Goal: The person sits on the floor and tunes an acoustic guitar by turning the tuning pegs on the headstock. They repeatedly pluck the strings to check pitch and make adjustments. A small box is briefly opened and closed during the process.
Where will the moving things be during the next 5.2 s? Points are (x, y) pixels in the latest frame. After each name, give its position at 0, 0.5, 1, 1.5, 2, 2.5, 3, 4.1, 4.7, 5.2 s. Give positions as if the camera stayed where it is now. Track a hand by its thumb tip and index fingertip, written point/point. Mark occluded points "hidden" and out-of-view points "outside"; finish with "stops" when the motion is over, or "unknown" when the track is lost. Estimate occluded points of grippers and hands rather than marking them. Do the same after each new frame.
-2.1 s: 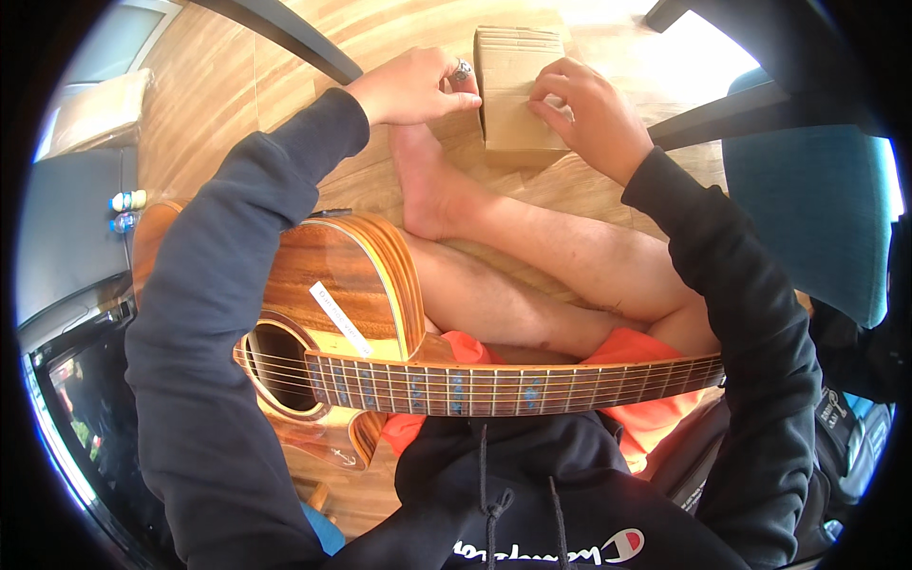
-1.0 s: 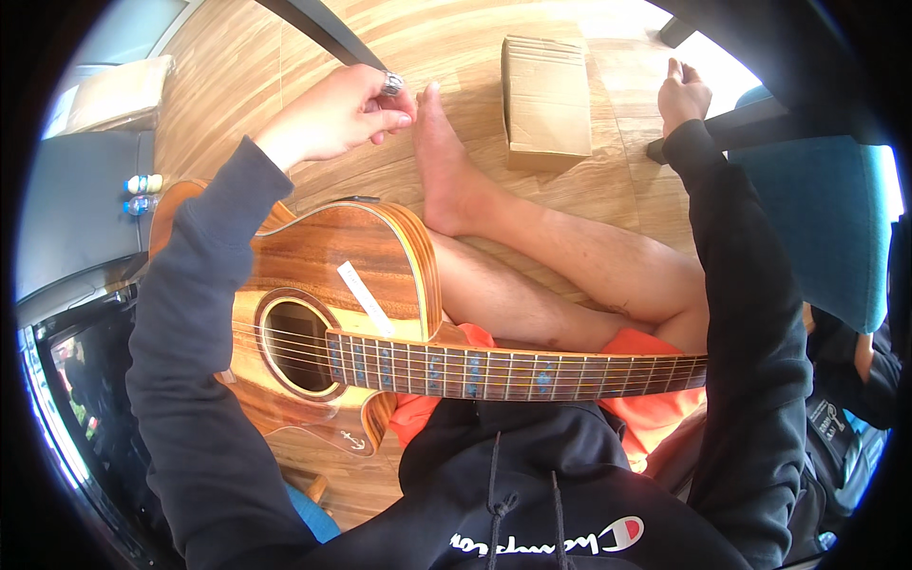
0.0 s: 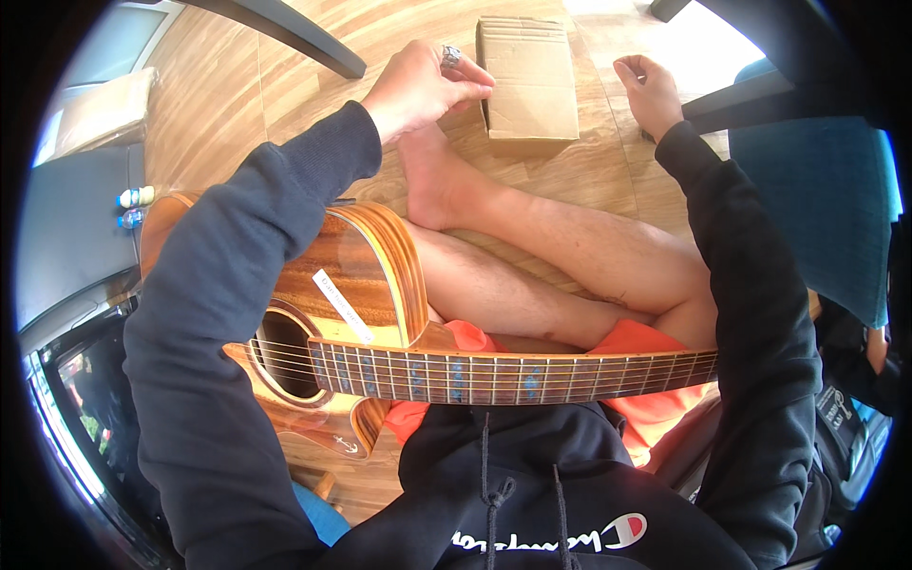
wooden acoustic guitar: (325, 366) (325, 366) (325, 366) (325, 366) (325, 366) (325, 366) (329, 362) (553, 526) (536, 484) (522, 477)
left hand: (480, 91)/(479, 88) (484, 94)/(472, 91) (480, 101)/(472, 97) (480, 101)/(474, 93) (472, 104)/(476, 89) (337, 181)/(351, 129) (218, 360)/(212, 344) (626, 487)/(637, 499) (628, 383)/(625, 377) (622, 386)/(623, 380)
right hand: (616, 64)/(617, 67) (613, 69)/(615, 72) (590, 30)/(597, 16) (469, 65)/(477, 63) (479, 52)/(488, 58) (481, 96)/(496, 93) (603, 229)/(636, 227) (714, 409)/(694, 409) (729, 365)/(719, 369) (719, 361)/(711, 354)

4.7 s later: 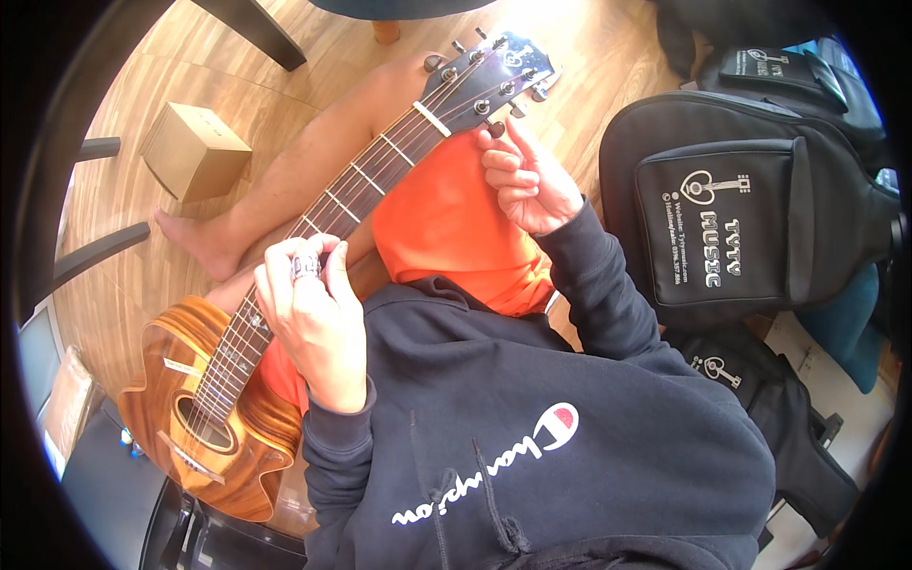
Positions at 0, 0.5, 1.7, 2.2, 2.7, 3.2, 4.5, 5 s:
wooden acoustic guitar: (225, 388) (226, 388) (225, 377) (233, 371) (233, 365) (236, 367) (232, 371) (205, 382)
left hand: (337, 248)/(325, 247) (324, 257)/(319, 252) (295, 285)/(293, 285) (384, 195)/(370, 213) (391, 181)/(372, 199) (387, 180)/(371, 198) (382, 178)/(371, 201) (386, 178)/(377, 179)
right hand: (512, 121)/(488, 136) (488, 130)/(487, 133) (523, 109)/(510, 119) (515, 116)/(518, 109) (508, 116)/(510, 109) (510, 117)/(510, 122) (517, 111)/(509, 111) (533, 110)/(525, 123)

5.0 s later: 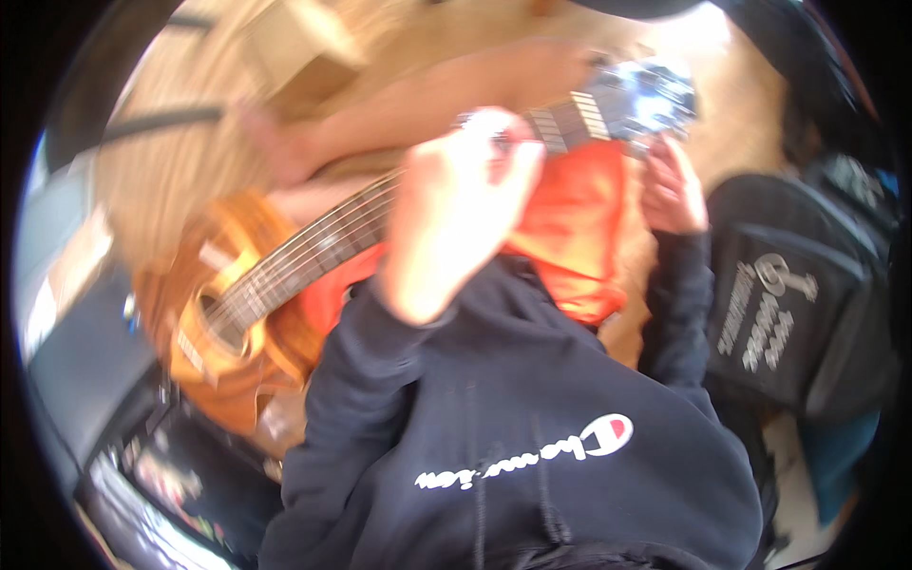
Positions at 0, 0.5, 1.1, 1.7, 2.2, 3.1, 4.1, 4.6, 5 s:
left hand: (528, 149)/(516, 146) (531, 154)/(517, 148) (509, 150)/(503, 142) (509, 147)/(500, 140) (572, 154)/(560, 121) (612, 120)/(586, 126) (601, 118)/(580, 129) stops
right hand: (662, 137)/(650, 147) (673, 142)/(667, 154) (661, 134)/(649, 138) (659, 132)/(637, 140) (657, 128)/(636, 148) (651, 130)/(646, 132) (642, 137)/(638, 133) (656, 129)/(637, 138) (648, 130)/(626, 150)

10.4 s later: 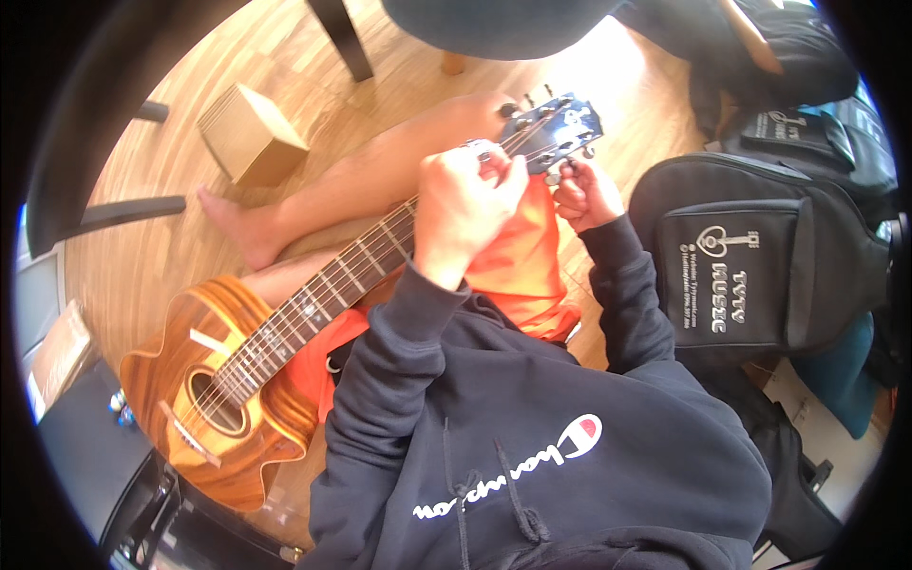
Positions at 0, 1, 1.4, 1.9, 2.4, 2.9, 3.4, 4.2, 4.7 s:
left hand: (522, 161)/(507, 170) (504, 144)/(487, 137) stops

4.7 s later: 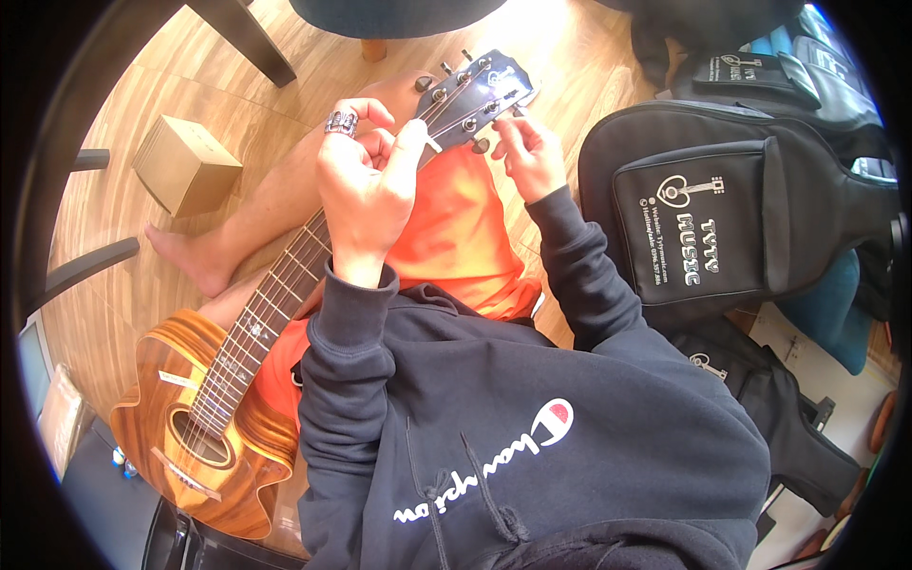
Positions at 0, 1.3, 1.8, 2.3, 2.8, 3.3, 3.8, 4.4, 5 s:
left hand: (413, 126)/(390, 123) (411, 127)/(387, 123) (410, 129)/(387, 125) (409, 128)/(386, 124) (409, 129)/(383, 125) (409, 127)/(383, 124) (409, 129)/(382, 123) (408, 129)/(381, 125) (441, 125)/(419, 118)

